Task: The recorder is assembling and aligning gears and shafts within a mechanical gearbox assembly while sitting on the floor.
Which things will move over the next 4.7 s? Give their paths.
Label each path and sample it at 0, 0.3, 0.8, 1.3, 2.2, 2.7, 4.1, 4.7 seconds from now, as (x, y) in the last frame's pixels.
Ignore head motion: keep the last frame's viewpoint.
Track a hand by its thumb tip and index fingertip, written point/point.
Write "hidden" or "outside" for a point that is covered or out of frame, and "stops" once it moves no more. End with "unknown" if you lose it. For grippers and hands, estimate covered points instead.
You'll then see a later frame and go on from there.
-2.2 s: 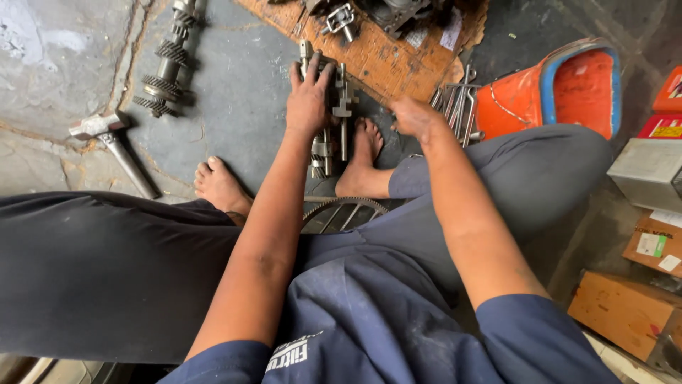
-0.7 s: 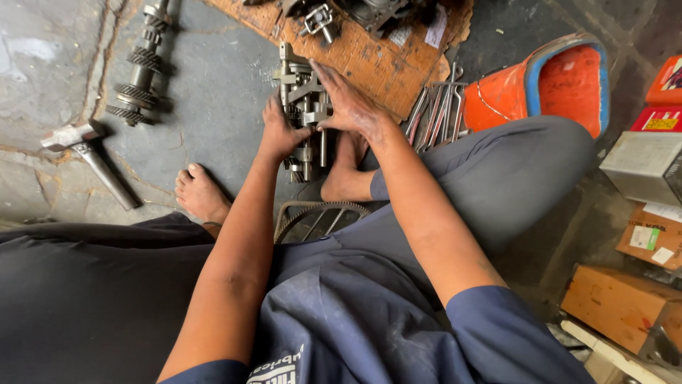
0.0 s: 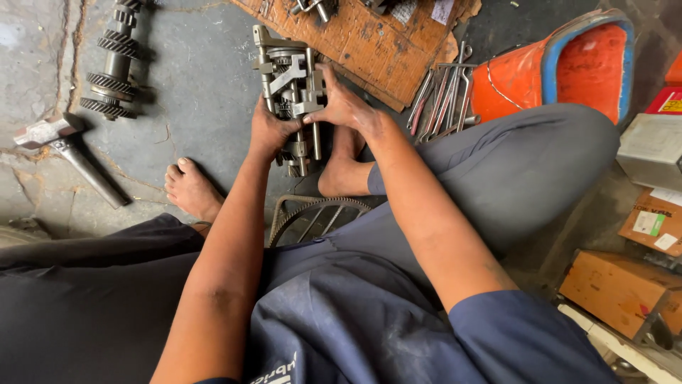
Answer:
gearbox main shaft with gears: (294, 111) (294, 109) (265, 91) (247, 83) (236, 90) (238, 89) (261, 91) (261, 91)
short shift fork rod: (313, 103) (317, 105) (283, 78) (279, 62) (283, 64) (286, 63) stops
long shift fork rod with angled arm: (297, 105) (299, 106) (261, 87) (264, 79) (267, 75) (269, 74) stops
shift fork rod with cross bracket: (265, 80) (271, 82) (231, 62) (223, 58) (228, 74) (221, 78) (239, 53) (241, 52)
left hand: (309, 120)/(283, 86) (305, 121)/(283, 87) (274, 101)/(256, 74) (275, 87)/(242, 55) (275, 95)/(231, 62) (266, 97)/(235, 75) (278, 86)/(242, 36) (286, 92)/(243, 32)
right hand: (310, 123)/(318, 64) (306, 91)/(309, 82) (266, 73)/(274, 59) (277, 72)/(289, 24) (288, 77)/(268, 12) (289, 75)/(272, 15) (293, 77)/(271, 18) (276, 71)/outside

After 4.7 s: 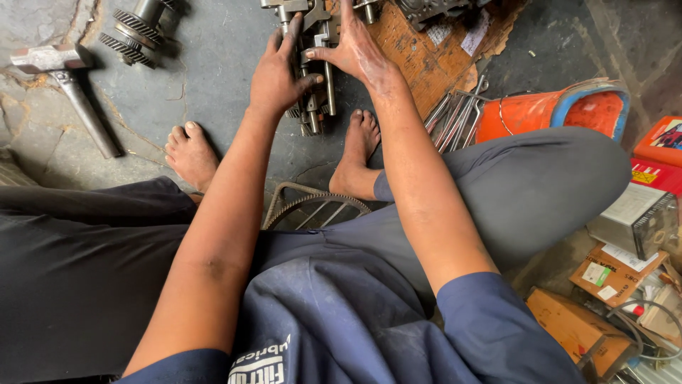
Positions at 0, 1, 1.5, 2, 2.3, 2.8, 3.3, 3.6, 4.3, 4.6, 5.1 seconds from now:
gearbox main shaft with gears: (309, 80) (309, 80) (309, 80) (309, 80) (309, 80) (300, 62) (303, 67) (304, 68) stops
short shift fork rod: (327, 55) (341, 56) (340, 42) (349, 51) (343, 51) (333, 50) (331, 52) (334, 53) stops
long shift fork rod with angled arm: (309, 59) (317, 62) (317, 62) (317, 62) (317, 62) (317, 62) (317, 62) (317, 62) (315, 73) stops
shift fork rod with cross bracket: (288, 32) (308, 41) (308, 41) (308, 41) (308, 41) (297, 39) (294, 39) (298, 41) (289, 41) (288, 41) (297, 39)
left hand: (318, 82)/(295, 14) (409, 333)/(405, 297) unknown
right hand: (311, 60)/outside (322, 60)/outside (323, 48)/outside (329, 58)/outside (330, 62)/outside (318, 61)/outside (327, 49)/(350, 9) (325, 53)/(352, 9) (320, 70)/(353, 10) (324, 80)/(350, 12) (320, 69)/(354, 11)

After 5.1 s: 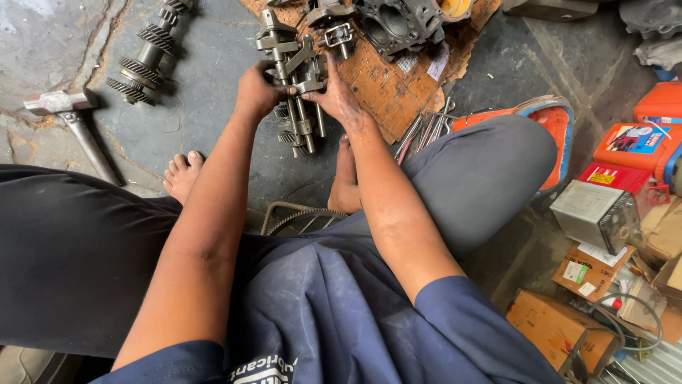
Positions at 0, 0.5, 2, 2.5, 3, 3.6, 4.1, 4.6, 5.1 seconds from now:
left hand: (294, 93)/(275, 72) (291, 89)/(277, 61) (275, 65)/(275, 62) (288, 70)/(282, 61) (290, 69)/(284, 70) (302, 90)/(282, 62) (298, 92)/(282, 64) (287, 78)/(279, 64) (284, 78)/(277, 66)
right hand: (302, 97)/(329, 49) (304, 96)/(313, 74) (303, 93)/(318, 81) (299, 95)/(314, 86) (296, 99)/(312, 86) (310, 89)/(313, 74) (310, 86)/(310, 75) (310, 80)/(306, 77) (302, 81)/(300, 77)

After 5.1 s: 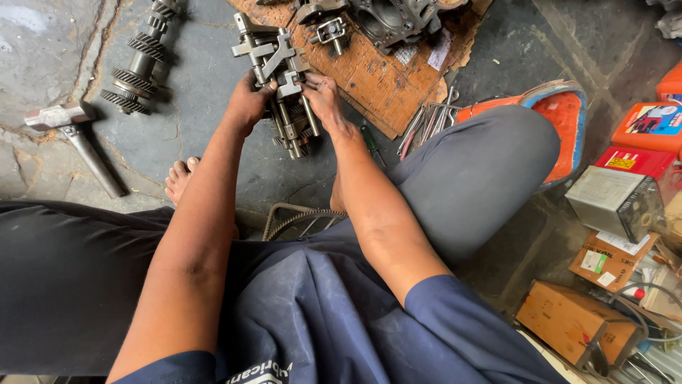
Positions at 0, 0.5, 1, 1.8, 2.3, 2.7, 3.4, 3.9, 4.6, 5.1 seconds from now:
short shift fork rod: (299, 82) (296, 84) (295, 83) (330, 62) (355, 84) (350, 97) (346, 101) stops
long shift fork rod with angled arm: (282, 96) (281, 97) (281, 96) (278, 94) (280, 94) (280, 93) (280, 98) (286, 92) (319, 53) (299, 47)
left hand: (276, 82)/(268, 70) (277, 86)/(262, 70) (276, 84)/(262, 68) (273, 82)/(260, 65) (274, 82)/(262, 64) (275, 82)/(261, 64) (275, 84)/(264, 70) (269, 74)/(265, 72) stops
right hand: (295, 83)/(294, 79) (291, 90)/(290, 85) (287, 91)/(284, 80) (329, 66)/(325, 63) (354, 94)/(357, 85) (346, 99)/(355, 85) (278, 129)/(289, 108) (287, 121)/(292, 102) (314, 68)/(318, 51) (292, 68)/(298, 44)

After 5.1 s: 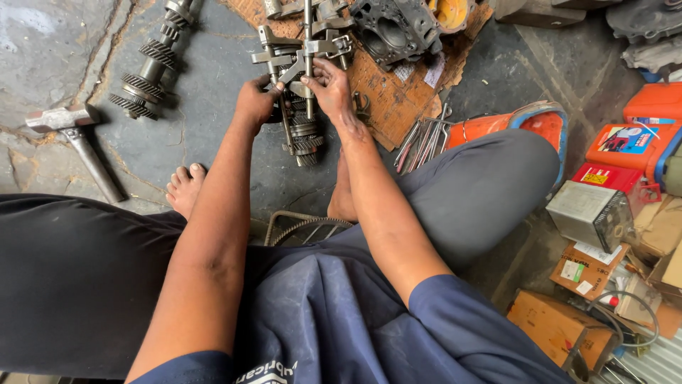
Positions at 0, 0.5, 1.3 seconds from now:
right hand: (301, 79)/(308, 57) (299, 84)/(310, 55) (303, 94)/(308, 69)

